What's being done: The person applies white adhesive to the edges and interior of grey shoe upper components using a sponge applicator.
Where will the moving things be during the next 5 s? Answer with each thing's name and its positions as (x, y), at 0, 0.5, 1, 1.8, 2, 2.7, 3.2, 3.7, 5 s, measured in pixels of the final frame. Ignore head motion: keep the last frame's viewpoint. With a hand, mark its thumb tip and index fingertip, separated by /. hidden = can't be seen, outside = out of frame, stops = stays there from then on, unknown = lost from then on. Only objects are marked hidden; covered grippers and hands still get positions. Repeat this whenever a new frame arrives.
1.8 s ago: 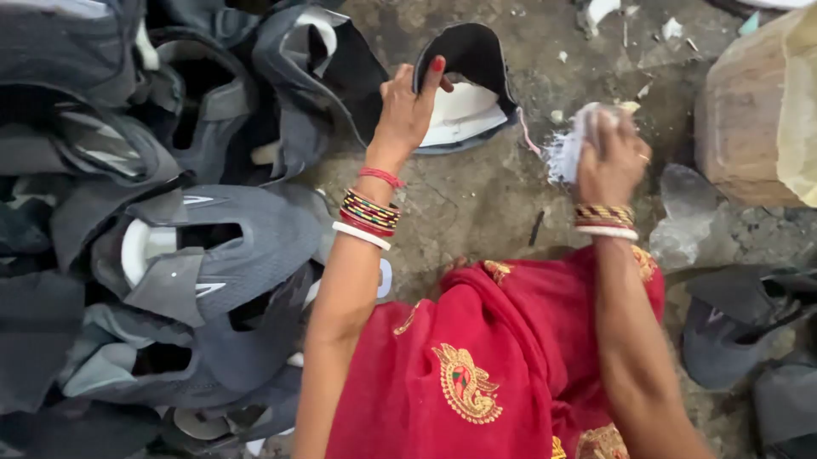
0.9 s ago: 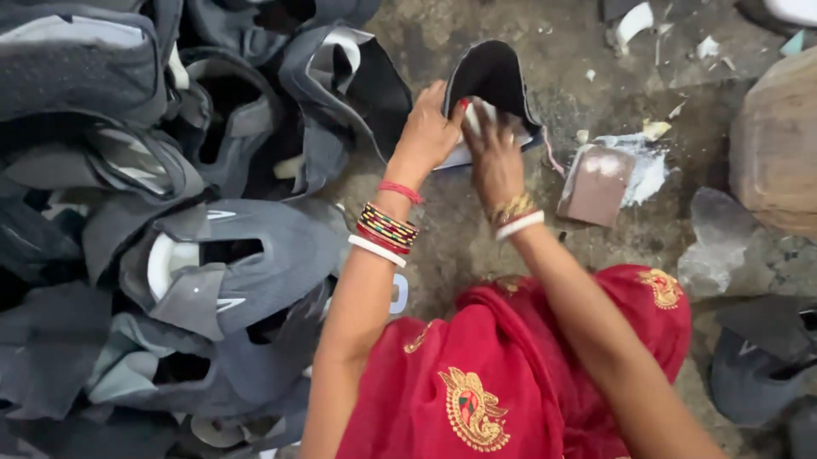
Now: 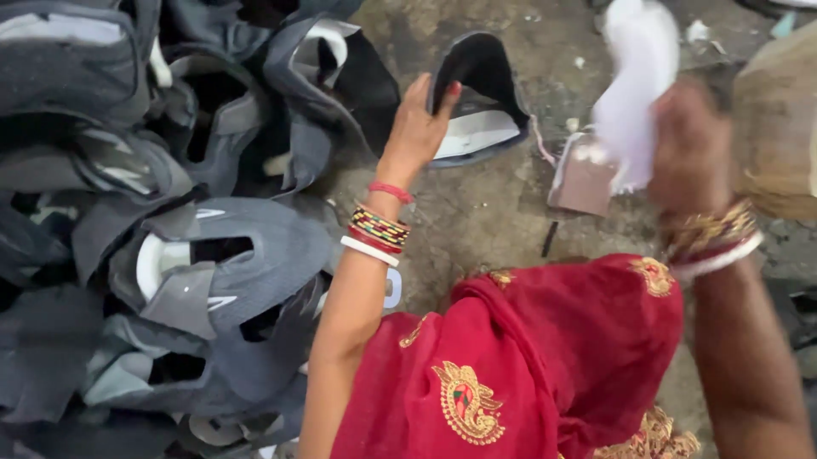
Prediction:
brown and white sponge applicator: (585, 176) (585, 176) (483, 136) (492, 84) (472, 130) (442, 135) (487, 134) (466, 133) (499, 94)
grey shoe upper: (477, 98) (476, 101) (483, 93) (509, 96) (464, 106) (441, 112) (469, 113) (471, 112) (508, 62)
left hand: (455, 87)/(442, 85) (451, 87)/(446, 79) (457, 87)/(441, 80) (473, 124)/(482, 95) (426, 125)/(414, 103) (411, 130)/(408, 111) (426, 139)/(416, 119) (441, 153)/(430, 124) (505, 47)/(502, 29)
right hand: (660, 106)/(654, 119) (740, 56)/(756, 47) (478, 174)/(473, 131) (482, 119)/(478, 94) (465, 130)/(457, 102) (455, 172)/(434, 132) (476, 166)/(466, 125) (452, 154)/(445, 121) (480, 136)/(467, 111)

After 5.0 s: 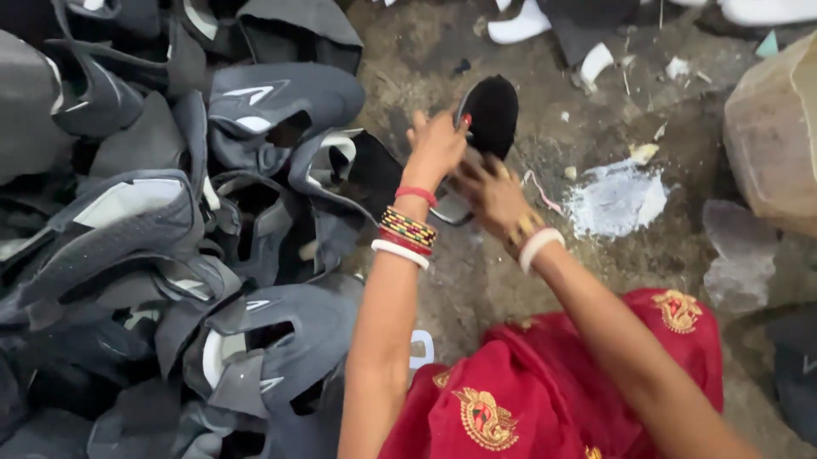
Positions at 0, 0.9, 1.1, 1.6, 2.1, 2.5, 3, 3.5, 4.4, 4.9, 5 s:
brown and white sponge applicator: (467, 166) (580, 79) (495, 111) (454, 158) (435, 179) (481, 164) (518, 163) (536, 172) (423, 150) (442, 168) (438, 148)
grey shoe upper: (475, 134) (461, 177) (445, 198) (417, 218) (428, 211) (429, 207) (437, 197) (434, 192) (424, 204) (433, 200) (432, 193)
left hand: (467, 124)/(464, 108) (418, 217)/(410, 197) (414, 225)/(399, 190) (460, 260)/(445, 212) (443, 237)/(438, 211) (430, 230)/(436, 208) (425, 226)/(428, 210) (427, 213)/(428, 194) (413, 223)/(417, 204) stops
right hand: (465, 199)/(449, 180) (627, 88)/(585, 57) (541, 106)/(493, 89) (486, 149)/(454, 144) (443, 203)/(423, 171) (484, 181)/(470, 144) (504, 186)/(504, 146) (548, 181)/(549, 148) (431, 188)/(406, 161) (457, 204)/(429, 177) (451, 177)/(426, 149)

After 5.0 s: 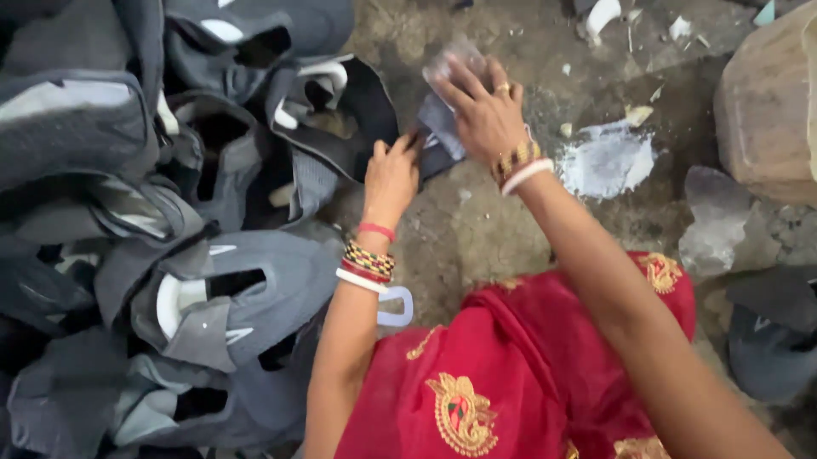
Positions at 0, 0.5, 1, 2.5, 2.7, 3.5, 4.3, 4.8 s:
brown and white sponge applicator: (457, 77) (627, 121) (629, 158) (639, 173) stops
grey shoe upper: (332, 112) (332, 112) (332, 112) (447, 114) (466, 139) (483, 105) (530, 93) (527, 143)
left hand: (416, 160)/(425, 139) (423, 159)/(401, 131) outside (458, 233)/(456, 221) (373, 165)/(385, 137) (457, 173)/(468, 148) (479, 195)/(471, 164) (502, 280)/(483, 195)
right hand: (462, 115)/(439, 80) (599, 141)/(623, 104) (602, 169)/(618, 142) (506, 132)/(474, 123) (547, 172)/(515, 147) (521, 124)/(521, 121) (508, 153)/(536, 125) (597, 155)/(567, 103)

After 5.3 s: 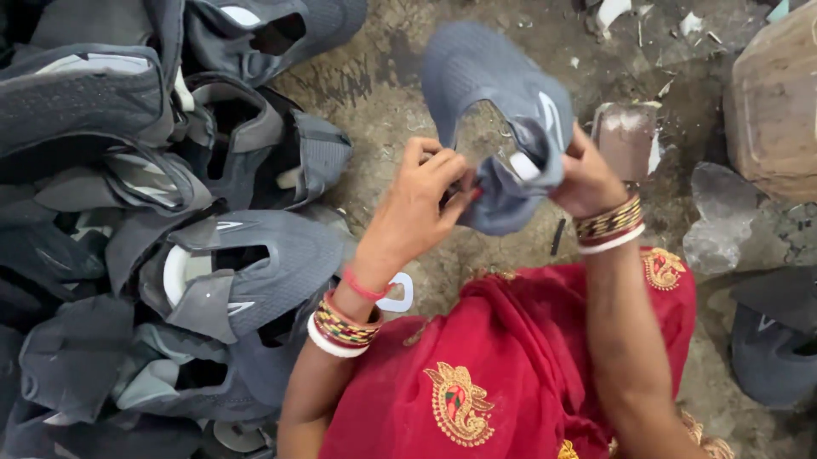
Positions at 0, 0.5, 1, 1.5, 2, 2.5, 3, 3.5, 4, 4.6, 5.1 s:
grey shoe upper: (500, 125) (526, 155) (506, 165) (493, 174) (508, 128) (492, 138) (479, 140) (487, 159) (535, 138) (539, 124) (503, 128)
left hand: (471, 203)/(465, 184) (460, 198)/(451, 140) (485, 247)/(491, 206) (469, 247)/(473, 227) (464, 206)/(446, 192) (490, 202)/(460, 145) (465, 196)/(464, 157) (482, 195)/(475, 159) (439, 214)/(453, 191) (486, 255)/(507, 217) (450, 133)/(433, 138)
right hand: (556, 157)/(539, 111) (585, 157)/(549, 130) (546, 101)/(514, 101) (507, 111)/(493, 121) (582, 92)/(559, 77) (548, 108)/(534, 82) (504, 124)/(526, 98) (489, 169)/(497, 162) (564, 140)/(577, 112) (590, 96)/(586, 89) (483, 152)/(499, 147)

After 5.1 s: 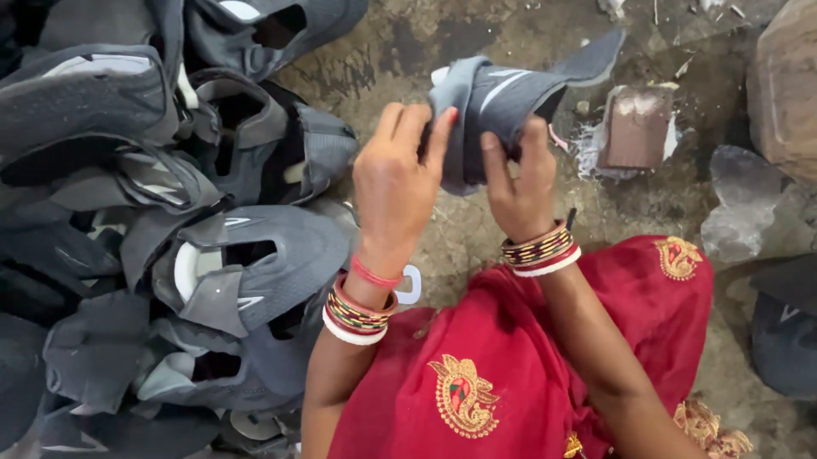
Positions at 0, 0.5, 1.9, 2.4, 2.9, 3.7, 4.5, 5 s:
brown and white sponge applicator: (637, 126) (637, 126) (705, 144) (653, 143) (466, 132) (471, 109) (428, 127) (402, 138)
grey shoe upper: (511, 112) (470, 106) (463, 82) (474, 88) (475, 93) (471, 86) (423, 125) (408, 120)
flat white curved insert: hidden hidden (468, 83) (474, 90) (467, 104) hidden (435, 53) (435, 53)
left hand: (454, 118)/(436, 124) (519, 197)/(528, 160) (434, 66)/(444, 70) (448, 72)/(451, 81) (454, 80)/(446, 81) (448, 91)/(437, 87) (388, 149)/(377, 136) (383, 151)/(368, 139)
right hand: (490, 138)/(507, 133) (528, 204)/(545, 178) (683, 157)/(724, 126) (618, 160)/(641, 123) (449, 144)/(445, 134) (467, 134)/(458, 106) (437, 154)/(432, 133) (389, 158)/(389, 131)

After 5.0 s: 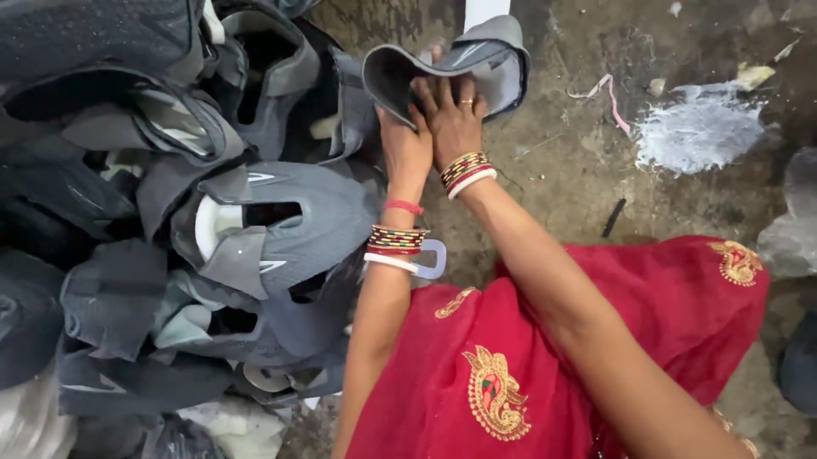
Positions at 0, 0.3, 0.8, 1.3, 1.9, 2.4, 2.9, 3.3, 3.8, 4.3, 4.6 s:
brown and white sponge applicator: (437, 92) (456, 91) (504, 96) (488, 112) (538, 103) (593, 93) (617, 69) (632, 53) (653, 58) (638, 43) (667, 19)
grey shoe upper: (447, 71) (480, 67) (524, 73) (548, 62) (540, 55) (439, 79) (387, 102) (397, 101) (394, 103) (463, 51) (452, 64)
flat white curved insert: (485, 11) (485, 11) (485, 11) (485, 11) (485, 11) (485, 11) (485, 11) (485, 11) outside outside outside
left hand: (415, 105)/(398, 89) (428, 104)/(406, 79) (472, 108)/(473, 70) (527, 39)/(543, 2) (544, 59)/(558, 4) (417, 86)/(415, 74) (368, 121)/(377, 116) (369, 115)/(381, 114) (365, 113)/(380, 115) (416, 54)/(439, 58) (412, 71)/(423, 64)
right hand: (419, 114)/(423, 82) (454, 117)/(450, 86) (503, 111)/(497, 77) (484, 144)/(468, 110) (487, 125)/(489, 87) (616, 94)/(581, 48) outside (557, 43)/(582, 23) outside (615, 76)/(659, 19) (653, 56)/(666, 12)

